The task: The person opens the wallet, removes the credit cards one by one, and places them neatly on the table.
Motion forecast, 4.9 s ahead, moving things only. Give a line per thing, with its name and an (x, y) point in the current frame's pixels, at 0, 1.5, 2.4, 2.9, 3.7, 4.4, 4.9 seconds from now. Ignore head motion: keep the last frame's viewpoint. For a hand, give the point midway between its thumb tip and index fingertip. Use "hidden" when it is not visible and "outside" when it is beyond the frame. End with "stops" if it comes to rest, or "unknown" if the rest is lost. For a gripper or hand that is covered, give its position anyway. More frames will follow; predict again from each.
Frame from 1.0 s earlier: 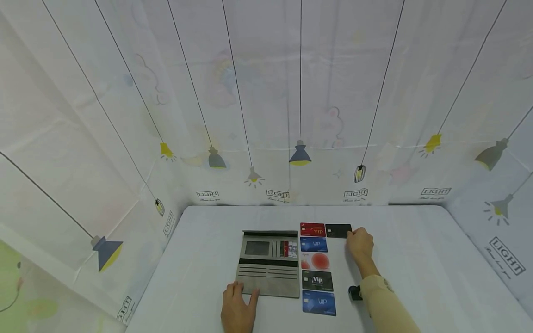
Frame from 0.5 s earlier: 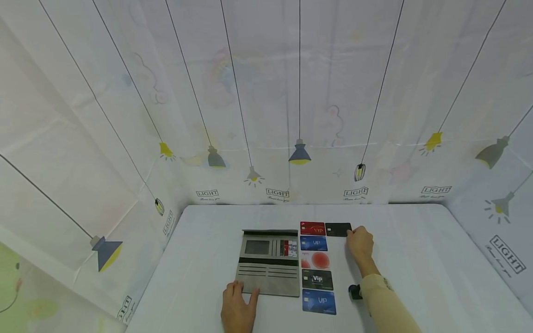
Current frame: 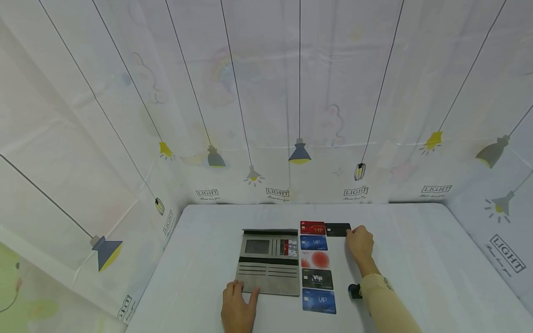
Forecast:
right hand: (355, 232) (341, 226) (306, 230) (295, 235) (288, 242) stops

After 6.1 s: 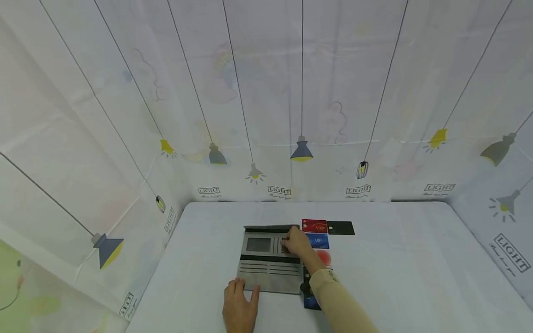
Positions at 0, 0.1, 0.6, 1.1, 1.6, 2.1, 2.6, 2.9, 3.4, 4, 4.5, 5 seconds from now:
right hand: (291, 239) (290, 239) (290, 242) (292, 238) (293, 241) (292, 239) (293, 238) (295, 237) (300, 238) (297, 239) (297, 240) (301, 243)

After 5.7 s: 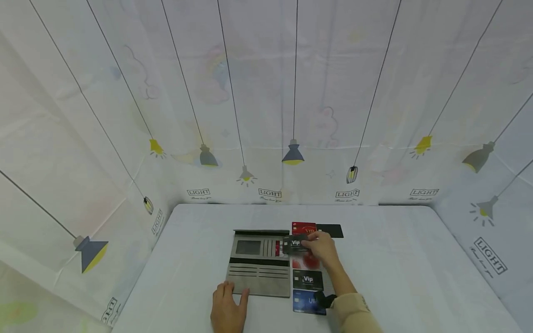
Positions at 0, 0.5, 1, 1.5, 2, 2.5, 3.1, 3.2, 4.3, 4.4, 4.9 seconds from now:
black VIP card: (295, 244) (314, 239) (331, 240) (335, 245) stops
right hand: (311, 240) (331, 235) (348, 237) (349, 244) (349, 247) (348, 248) (335, 237) (331, 235) (296, 235) (294, 236) (284, 239)

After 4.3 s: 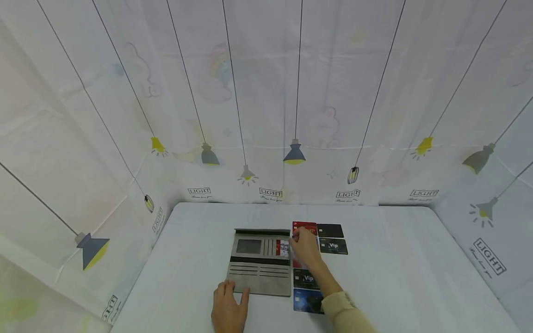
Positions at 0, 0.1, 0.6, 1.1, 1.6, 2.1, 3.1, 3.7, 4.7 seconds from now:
right hand: (297, 235) (295, 235) (285, 238) stops

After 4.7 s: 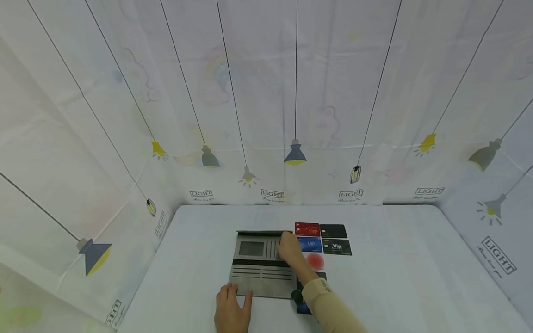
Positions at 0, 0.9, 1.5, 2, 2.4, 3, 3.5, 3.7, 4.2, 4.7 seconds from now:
red VIP card: (280, 249) (280, 249) (281, 250) (281, 250) (282, 249) (285, 249) (286, 249) (287, 249) (287, 249) (295, 247)
right hand: (287, 244) (287, 242) (288, 246) (289, 242) (291, 241) (296, 243) (296, 244) (295, 246) (298, 243) (312, 241)

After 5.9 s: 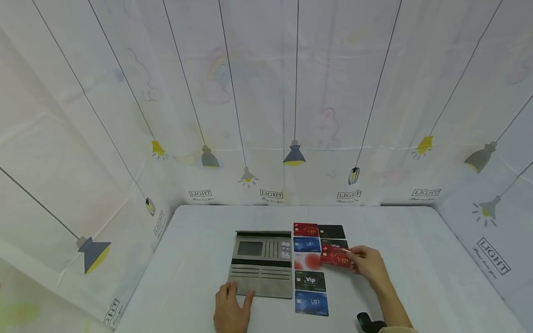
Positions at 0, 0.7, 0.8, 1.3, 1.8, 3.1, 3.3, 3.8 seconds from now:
right hand: (354, 251) (360, 257) (359, 258) (356, 258) (356, 258) (328, 246) (323, 246) (314, 248)

